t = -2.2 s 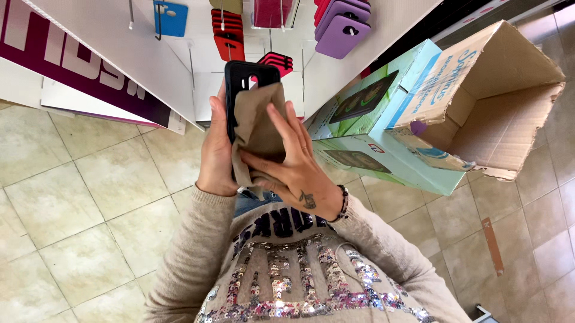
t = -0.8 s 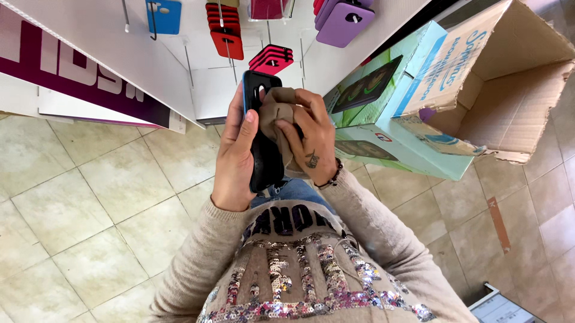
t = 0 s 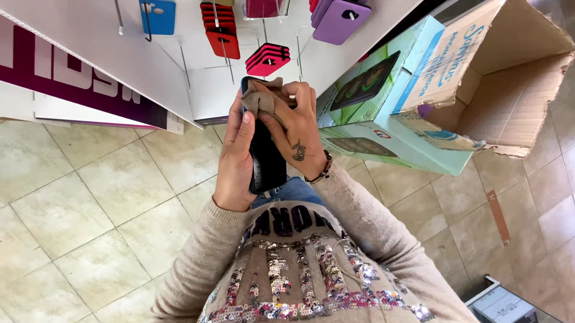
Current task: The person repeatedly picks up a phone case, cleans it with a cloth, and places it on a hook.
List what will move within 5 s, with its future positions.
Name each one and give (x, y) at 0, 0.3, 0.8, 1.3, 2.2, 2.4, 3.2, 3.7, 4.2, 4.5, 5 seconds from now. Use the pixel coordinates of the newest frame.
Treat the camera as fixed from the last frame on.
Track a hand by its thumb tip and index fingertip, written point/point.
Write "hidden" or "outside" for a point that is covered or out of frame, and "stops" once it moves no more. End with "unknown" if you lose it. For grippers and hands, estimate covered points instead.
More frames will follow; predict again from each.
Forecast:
blue phone case with black interior: (264, 135) (265, 134) (267, 123) (237, 114) (265, 129) (255, 117) (267, 129) (284, 148) (280, 160) (277, 165) (281, 152)
gray-brown cleaning cloth: (262, 102) (280, 103) (281, 118) (264, 169) (277, 120) (255, 169) (249, 162) (266, 154) (276, 143) (275, 135) (305, 113)
left hand: (241, 114)/(242, 87) (258, 115)/(250, 84) (272, 125)/(255, 89) (236, 109)/(212, 73) (249, 119)/(262, 97) (231, 122)/(266, 107) (249, 138)/(274, 122) (259, 161)/(280, 125) (265, 188)/(271, 155) (271, 181)/(277, 152) (259, 171)/(277, 125)
right hand: (260, 111)/(256, 94) (276, 101)/(279, 114) (266, 135)/(268, 120) (267, 152)/(263, 141) (292, 138)/(276, 120) (261, 188)/(250, 157) (235, 194)/(228, 169) (267, 179)/(249, 161) (257, 169)/(246, 144) (251, 163)/(257, 136) (305, 126)/(309, 106)

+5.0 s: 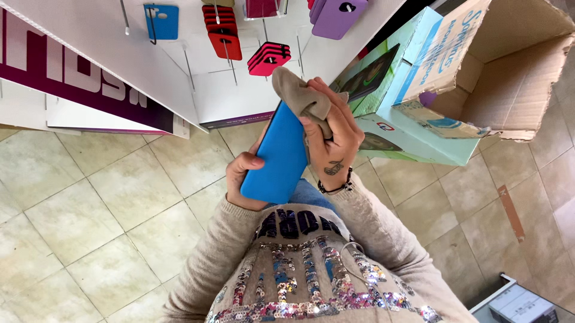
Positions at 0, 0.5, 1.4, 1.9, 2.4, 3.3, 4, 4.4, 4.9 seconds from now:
blue phone case with black interior: (283, 145) (268, 126) (266, 115) (257, 118) (294, 153) (291, 136) (274, 143) (268, 143) (268, 138)
gray-brown cleaning cloth: (304, 100) (304, 111) (275, 163) (289, 163) (287, 115) (330, 95) (264, 131) (259, 143) (283, 178)
left hand: (262, 164)/(278, 119) (251, 139)/(270, 107) (234, 124)/(264, 102) (236, 133)/(237, 93) (268, 140)/(287, 117) (281, 139)/(258, 101) (244, 116)/(280, 104) (236, 120)/(273, 110) (240, 115)/(282, 99)
right hand: (303, 113)/(306, 93) (301, 135)/(301, 109) (277, 202)/(245, 193) (303, 170)/(293, 166) (275, 122)/(269, 100) (340, 94)/(318, 73) (263, 140)/(258, 113) (258, 158)/(249, 137) (278, 191)/(273, 177)

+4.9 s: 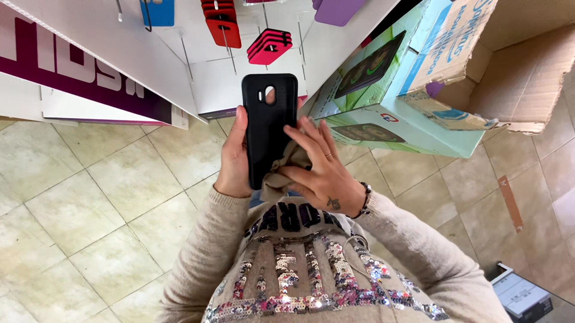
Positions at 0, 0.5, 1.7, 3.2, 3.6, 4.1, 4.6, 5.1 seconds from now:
blue phone case with black interior: (270, 130) (270, 133) (291, 154) (276, 140) (274, 140) (264, 131) (249, 115) (261, 120)
gray-brown cleaning cloth: (286, 170) (293, 141) (339, 130) (276, 133) (278, 110) (284, 131) (276, 166) (284, 164)
left hand: (241, 106)/(285, 89) (253, 102)/(292, 97) (284, 164)/(310, 138) (251, 106)/(290, 101) (251, 109)/(291, 104) (255, 111)/(252, 95) (226, 116)/(239, 78) (250, 131)/(267, 95)
right hand: (281, 184)/(276, 169) (282, 142)/(290, 129) (342, 94)/(355, 82) (261, 148)/(264, 131) (266, 119)/(273, 100) (279, 117)/(284, 130) (274, 153)/(278, 158) (265, 122)/(263, 134)

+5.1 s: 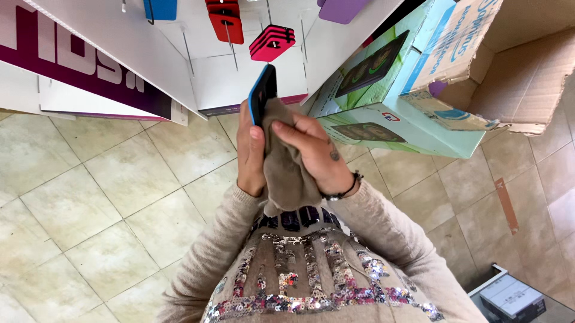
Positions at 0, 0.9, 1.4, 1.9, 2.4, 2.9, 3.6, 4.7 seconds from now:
blue phone case with black interior: (264, 117) (274, 123) (265, 122) (268, 135) (260, 145) (260, 126) (251, 143) (407, 20)
gray-brown cleaning cloth: (286, 161) (299, 116) (248, 180) (261, 136) (274, 129) (279, 148) (282, 197) (418, 81)
left hand: (253, 128)/(270, 92) (274, 113)/(234, 83) (238, 106)/(282, 98) (239, 127)/(274, 112) (244, 125)/(282, 121) (221, 106)/(255, 92) (222, 118)/(254, 108) (389, 26)/outside
right hand: (267, 118)/(265, 131) (331, 121)/(309, 95) (247, 189)/(239, 169) (299, 129)/(309, 93) (269, 99)/(265, 77) (233, 187)/(221, 167) (292, 211)/(282, 187) (432, 18)/(423, 33)

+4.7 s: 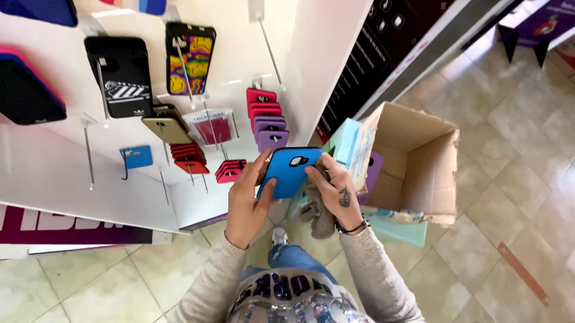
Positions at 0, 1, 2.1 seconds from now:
blue phone case with black interior: (287, 172) (273, 93) (255, 41)
gray-brown cleaning cloth: (314, 208) (291, 136) (262, 95)
left hand: (273, 180)/(268, 150) (257, 104)/(259, 95) (250, 71)/(245, 40)
right hand: (308, 165)/(308, 174) (286, 87)/(284, 88) (264, 50)/(278, 30)

